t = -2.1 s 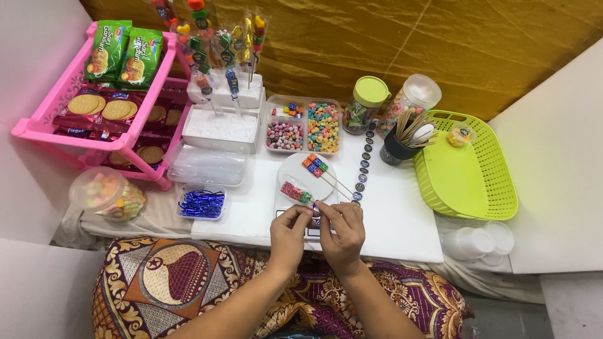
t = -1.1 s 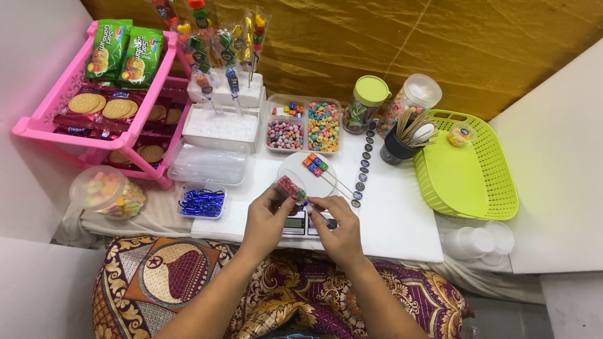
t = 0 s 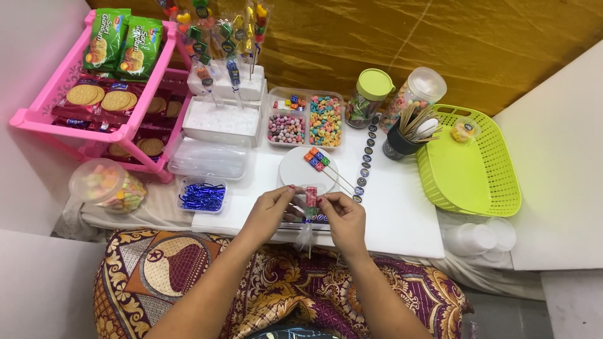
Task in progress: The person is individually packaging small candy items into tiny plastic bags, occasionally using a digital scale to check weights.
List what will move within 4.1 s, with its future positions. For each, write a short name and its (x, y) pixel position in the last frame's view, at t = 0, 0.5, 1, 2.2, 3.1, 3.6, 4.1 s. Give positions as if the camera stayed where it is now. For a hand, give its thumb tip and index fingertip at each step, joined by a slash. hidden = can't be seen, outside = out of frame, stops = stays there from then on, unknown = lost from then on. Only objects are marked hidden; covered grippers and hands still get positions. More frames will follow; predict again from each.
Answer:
bagged red and green candy skewer: (311, 202) (302, 178) (293, 179) (312, 177) (283, 173) (293, 173) (301, 174)
left hand: (292, 188)/(304, 192) (301, 203)/(300, 200) (293, 198)/(292, 194) (301, 202)/(304, 198) (289, 190)/(288, 190) (295, 199)/(291, 193) (293, 188)/(283, 182)
right hand: (318, 199)/(317, 199) (306, 209)/(307, 200) (310, 208)/(309, 207) (308, 207)/(311, 206) (300, 229)/(300, 224) (369, 199)/(364, 194) (360, 204)/(362, 192)

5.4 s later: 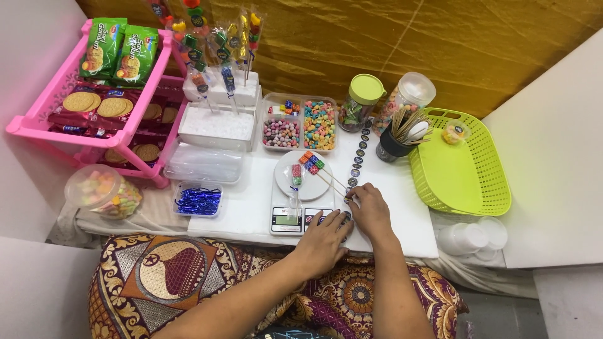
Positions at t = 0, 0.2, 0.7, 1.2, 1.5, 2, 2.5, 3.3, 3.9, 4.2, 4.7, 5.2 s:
round dark sticker: (348, 199) (348, 198) (351, 192) (351, 193) (352, 192) (358, 193) (356, 194) (355, 192) (357, 196) (357, 196) (354, 195) (367, 190)
left hand: (343, 248)/(348, 219) (351, 243)/(350, 220) (359, 235)/(352, 205) (360, 235)/(351, 206) (361, 234)/(351, 207) (361, 235)/(357, 207) (359, 231)/(353, 207) stops
right hand: (351, 204)/(349, 198) (352, 205)/(349, 200) (357, 198)/(354, 188) (355, 199)/(353, 192) (354, 199)/(353, 189) (364, 195)/(362, 182) (362, 203)/(356, 193) (362, 202)/(357, 192) (363, 201)/(361, 190) (361, 203)/(358, 192) (360, 204)/(356, 198) (373, 195)/(368, 191)

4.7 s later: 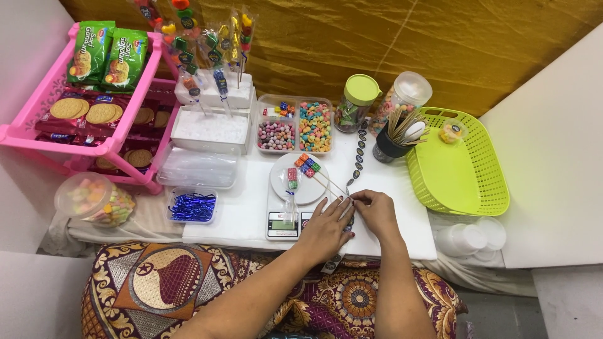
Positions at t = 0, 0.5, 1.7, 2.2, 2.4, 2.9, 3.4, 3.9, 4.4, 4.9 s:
bagged red and green candy skewer: (291, 179) (291, 179) (291, 179) (291, 179) (291, 179) (291, 178) (301, 185) (301, 186) (310, 193) (307, 198)
round dark sticker: (351, 197) (363, 191) (310, 190) (304, 199) (305, 200) (307, 198) (313, 196) (318, 193) (316, 194) (312, 199)
left hand: (354, 233)/(353, 208) (354, 232)/(351, 209) (306, 192)/(308, 189) (304, 200)/(304, 192) (301, 202)/(302, 199) (286, 186)/(284, 176) (294, 204)/(288, 193) (299, 203)/(295, 187) (312, 217)/(307, 191) (304, 206)/(306, 193)
right hand: (357, 206)/(352, 199) (369, 196)/(365, 192) (316, 198)/(312, 195) (309, 203)/(307, 200) (307, 204)/(306, 201) (313, 202)/(311, 197) (315, 200)/(317, 196) (321, 194)/(320, 192) (319, 195)/(320, 193) (316, 201)/(316, 199)

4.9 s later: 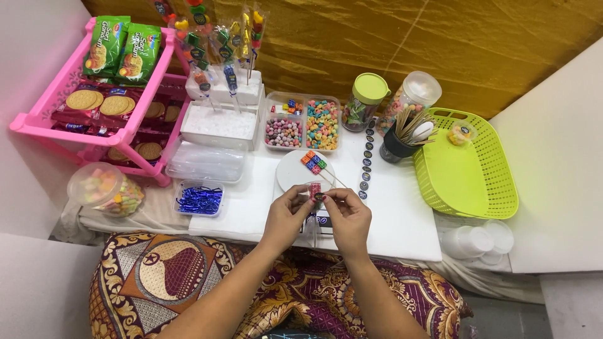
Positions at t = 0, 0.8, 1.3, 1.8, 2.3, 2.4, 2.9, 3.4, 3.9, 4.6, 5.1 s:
bagged red and green candy skewer: (315, 196) (314, 199) (318, 204) (318, 204) (317, 206) (318, 206) (322, 212) (323, 214) (310, 203) (297, 186) (294, 181)
round dark sticker: (319, 197) (316, 199) (318, 203) (318, 201) (317, 204) (318, 204) (322, 209) (324, 212) (311, 200) (296, 184) (291, 177)
left hand: (312, 203)/(314, 191) (313, 202)/(317, 196) (317, 204)/(322, 199) (312, 206)/(319, 200) (309, 204)/(314, 200) (308, 205)/(313, 200) (303, 198)/(314, 206) (310, 200)/(317, 212) (308, 199)/(307, 199) (307, 200)/(300, 201) (310, 200)/(301, 192)
right hand: (324, 199)/(324, 198) (321, 198)/(333, 185) (322, 199)/(325, 196) (316, 201)/(320, 194) (318, 198)/(318, 194) (321, 196)/(320, 193) (325, 194)/(320, 192) (328, 195)/(322, 200) (319, 201)/(315, 195) stops

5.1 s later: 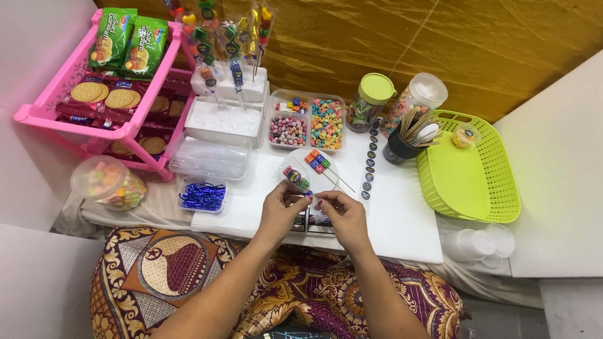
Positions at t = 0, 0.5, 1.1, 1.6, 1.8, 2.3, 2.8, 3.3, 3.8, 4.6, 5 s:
bagged red and green candy skewer: (297, 180) (291, 182) (290, 176) (293, 179) (288, 178) (286, 178) (281, 169) (288, 173) (281, 172) (182, 84) (186, 82)
round dark sticker: (294, 176) (289, 178) (287, 172) (291, 176) (286, 174) (283, 175) (279, 165) (286, 171) (278, 169) (181, 83) (185, 81)
left hand: (312, 200)/(303, 191) (294, 183)/(297, 186) (306, 194)/(297, 184) (310, 204)/(306, 184) (312, 204)/(305, 185) (312, 203)/(306, 183) (302, 195)/(296, 178) (306, 200)/(301, 181) (301, 198)/(298, 185) (196, 103)/(191, 94) (196, 99)/(192, 92)

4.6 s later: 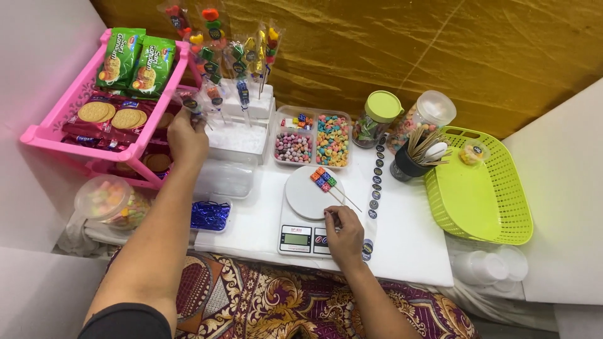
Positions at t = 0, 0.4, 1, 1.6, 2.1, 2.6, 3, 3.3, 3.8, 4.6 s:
small empty clear plastic bag: hidden hidden hidden hidden hidden hidden (223, 179) (222, 181) (251, 187) (309, 215)
left hand: (204, 121)/(199, 113) (204, 117)/(201, 110) (201, 120)/(197, 105) (205, 125)/(197, 113) (204, 122)/(197, 113) (237, 165)/(232, 152) (235, 186)/(238, 182) (230, 182)/(235, 180) (256, 190)/(264, 193) (314, 232)/(294, 217)

